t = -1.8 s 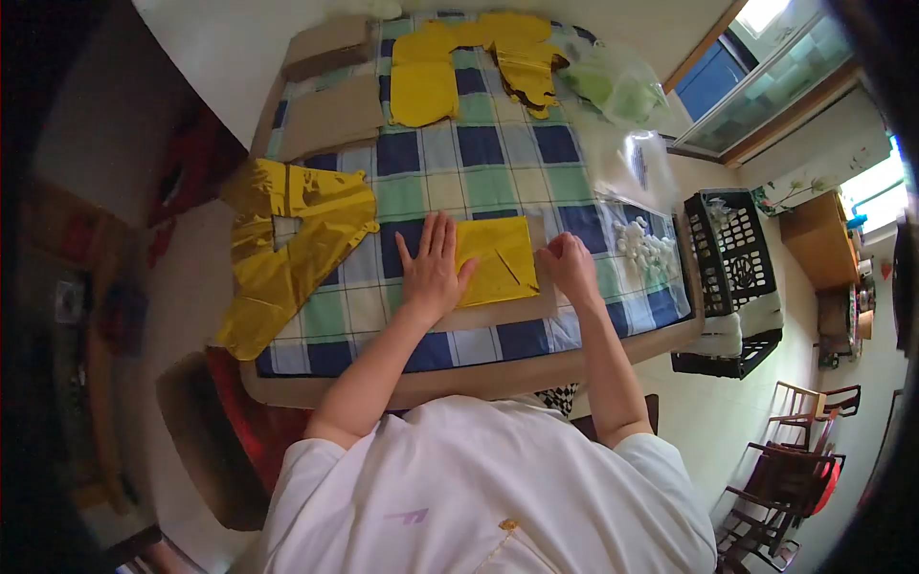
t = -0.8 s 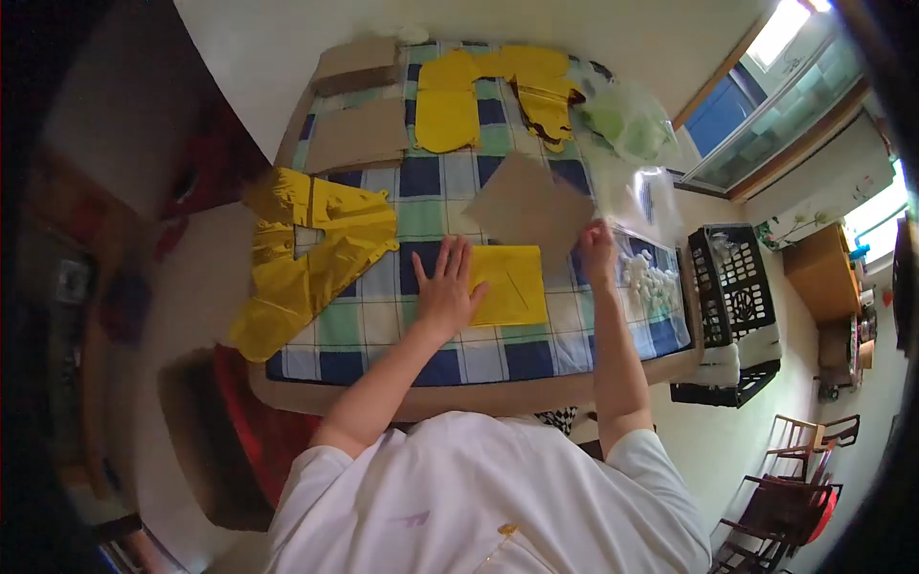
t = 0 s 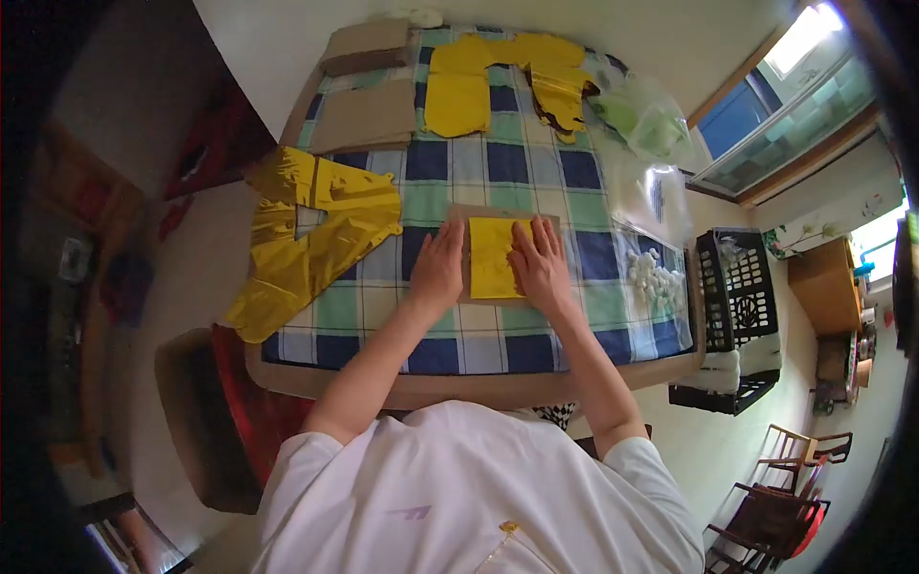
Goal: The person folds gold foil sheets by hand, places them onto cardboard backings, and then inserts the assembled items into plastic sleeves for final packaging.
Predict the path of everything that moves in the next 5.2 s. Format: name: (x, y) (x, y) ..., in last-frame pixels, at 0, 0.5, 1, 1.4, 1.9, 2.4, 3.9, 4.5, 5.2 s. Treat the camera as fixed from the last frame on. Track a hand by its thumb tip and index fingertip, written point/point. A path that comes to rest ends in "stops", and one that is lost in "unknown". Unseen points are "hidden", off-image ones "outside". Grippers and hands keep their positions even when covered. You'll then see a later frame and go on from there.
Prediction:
left hand: (459, 254)/(457, 220) (507, 252)/(498, 219) (460, 245)/(457, 213) (469, 256)/(485, 233) (507, 265)/(497, 224) (507, 267)/(495, 224) (513, 269)/(506, 228) (531, 263)/(531, 225) unknown
right hand: (515, 254)/(520, 226) (515, 258)/(516, 229) (510, 244)/(516, 217) (509, 245)/(516, 215) (535, 251)/(547, 221) (636, 249)/(639, 247) (542, 240)/(539, 233) (566, 300)/(547, 284) (570, 284)/(553, 259)

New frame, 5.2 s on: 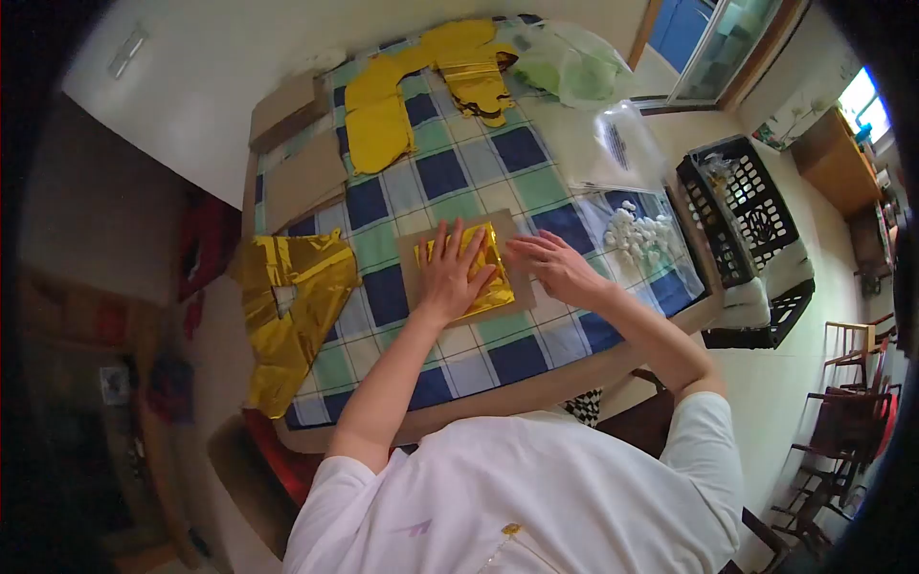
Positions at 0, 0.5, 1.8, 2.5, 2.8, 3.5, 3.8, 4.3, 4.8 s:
clear plastic sleeve: hidden hidden hidden hidden hidden (615, 148) (595, 150) (467, 183) (450, 184)
right hand: (538, 276)/(510, 258) (515, 256)/(494, 231) (523, 325)/(507, 294) (488, 350)/(476, 324) (458, 368)/(446, 338) (593, 158)/(602, 148) (576, 144)/(570, 137) (507, 211)/(514, 201) (492, 234)/(498, 226)

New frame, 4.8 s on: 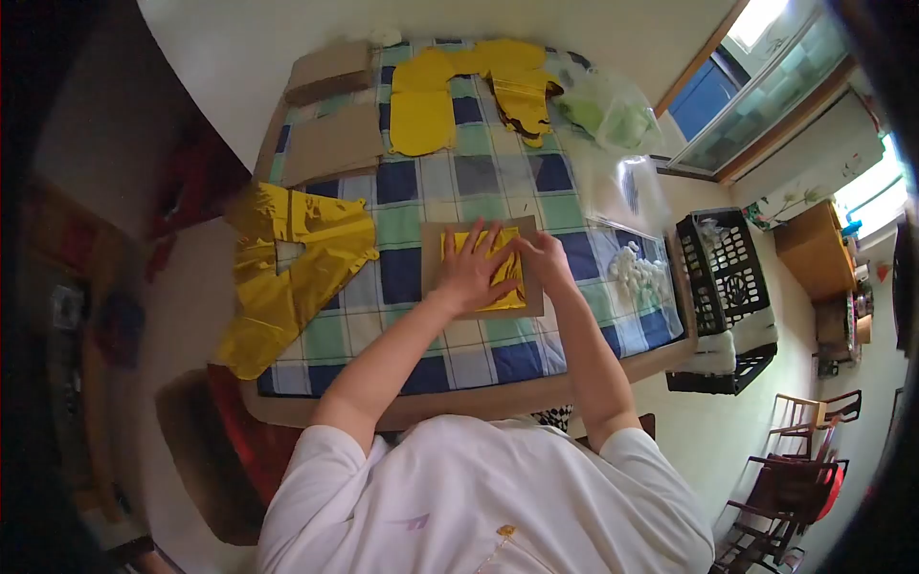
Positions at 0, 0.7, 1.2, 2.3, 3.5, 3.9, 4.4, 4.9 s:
folded gold foil sheet: (482, 270) (531, 289) (568, 307) (519, 307) (493, 320) (489, 318) (476, 327) (466, 383)
brown cardboard backing: (482, 268) (530, 290) (565, 308) (515, 309) (492, 321) (486, 318) (474, 326) (468, 383)
clear plastic sleeve: (485, 187) (492, 193) (474, 210) (486, 223) (484, 250) (481, 257) (471, 277) (461, 331)
left hand: (515, 286)/(514, 241) (461, 211)/(467, 197) (479, 252)/(478, 246) (488, 254)/(485, 249) (513, 265)/(511, 260) (513, 281)/(511, 274) (409, 285)/(397, 268) (414, 342)/(417, 349)
right hand: (514, 242)/(518, 237) (567, 270)/(564, 262) (604, 295)/(602, 285) (556, 287)/(554, 279) (544, 293)/(546, 279) (541, 289)/(544, 270) (527, 279)/(527, 285) (527, 331)/(521, 336)

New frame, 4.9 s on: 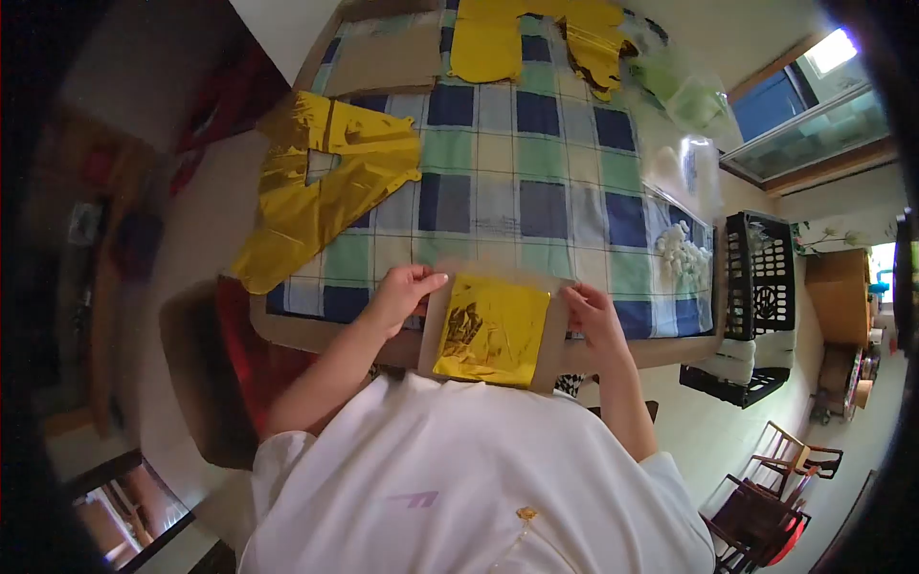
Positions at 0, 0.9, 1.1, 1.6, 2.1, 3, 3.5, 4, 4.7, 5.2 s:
folded gold foil sheet: (492, 330) (503, 273) (516, 215) (514, 221) (514, 221) (514, 221) (513, 220) (516, 220) (519, 228) (518, 228)
brown cardboard backing: (494, 330) (505, 270) (516, 221) (514, 225) (514, 225) (514, 225) (516, 221) stops
clear plastic sleeve: (497, 273) (505, 263) (516, 220) (513, 220) (513, 220) (513, 220) (516, 217) (519, 219) stops
left hand: (444, 276)/(447, 284) (450, 316)/(443, 322) (458, 276)/(442, 282) (521, 332)/(534, 304) (517, 329)/(532, 299) (519, 341)/(529, 305) (524, 338)/(530, 296) stops
right hand: (566, 287)/(558, 290) (570, 318)/(567, 309) (573, 279)/(581, 261) (540, 278)/(547, 262) (552, 286)/(554, 277) (578, 215)/(576, 203) (561, 178)/(573, 184) (509, 165)/(510, 172) (512, 169)/(508, 166) (559, 201)/(568, 175)

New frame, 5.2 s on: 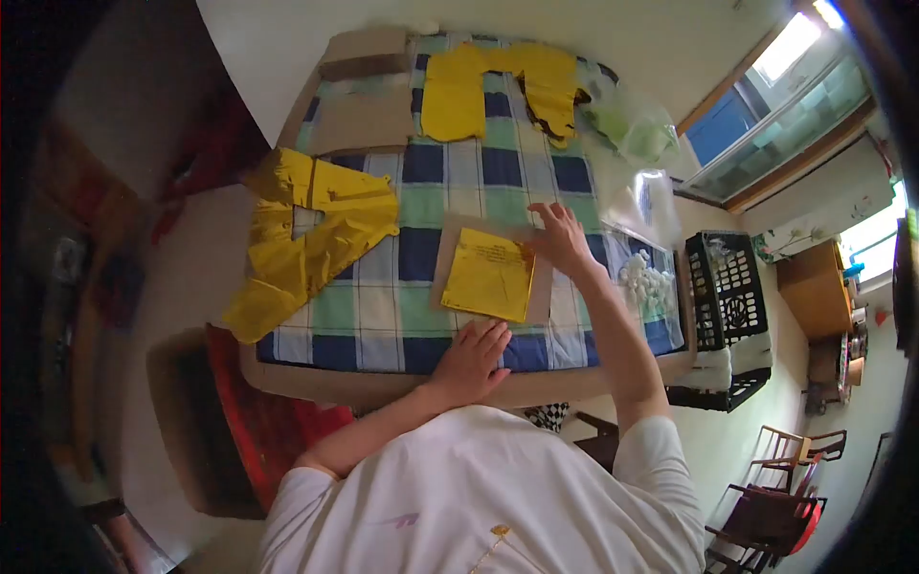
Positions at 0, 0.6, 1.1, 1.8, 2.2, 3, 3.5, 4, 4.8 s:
left hand: (505, 374)/(506, 334) (504, 373)/(505, 337) (500, 358)/(505, 329) (492, 345)/(504, 326) (499, 344)/(509, 323) (517, 329)/(521, 317) (538, 318)/(535, 317) stops
right hand: (525, 245)/(531, 220) (513, 314)/(519, 308) (678, 305)/(678, 301) (673, 283)/(675, 287) (564, 330)/(568, 327) (552, 306)/(554, 310) (545, 304)/(546, 310) stops

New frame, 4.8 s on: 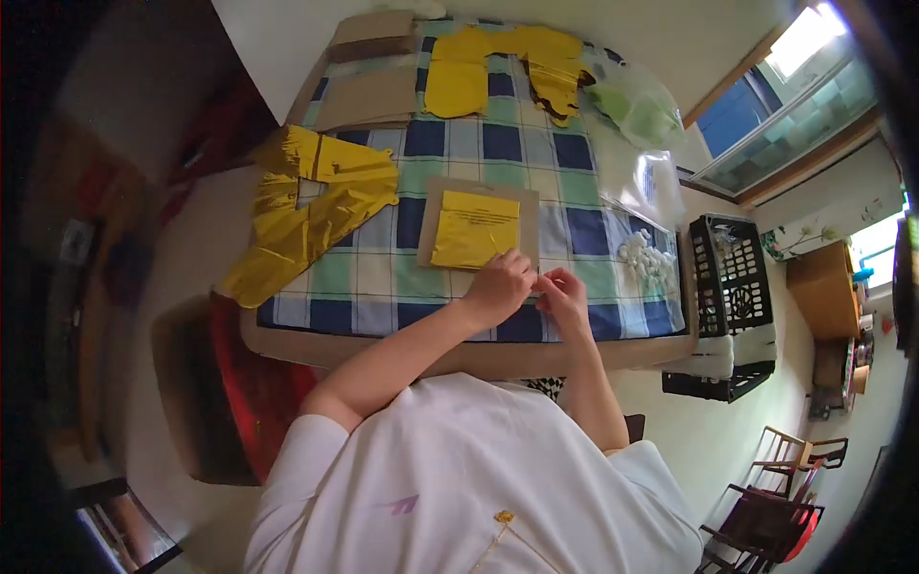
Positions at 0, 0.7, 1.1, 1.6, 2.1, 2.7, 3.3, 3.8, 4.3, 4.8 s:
thin adhesive liner strip: hidden (484, 274) (403, 210) hidden hidden hidden hidden hidden hidden hidden
left hand: (528, 290)/(526, 284) (524, 287)/(521, 286) (352, 177)/(357, 185) (222, 193)/(217, 189) (442, 301)/(455, 263) (436, 275)/(435, 259) (436, 278)/(435, 270) (438, 261)/(434, 259) (421, 249)/(424, 237) (418, 233)/(421, 205)
right hand: (538, 275)/(540, 279) (536, 277)/(538, 280) (536, 277)/(537, 282) (541, 279)/(545, 267) (554, 295)/(550, 287) (537, 281)/(537, 272) (534, 288)/(535, 280) (530, 265)/(532, 259) (551, 257)/(551, 243) (542, 261)/(545, 258)

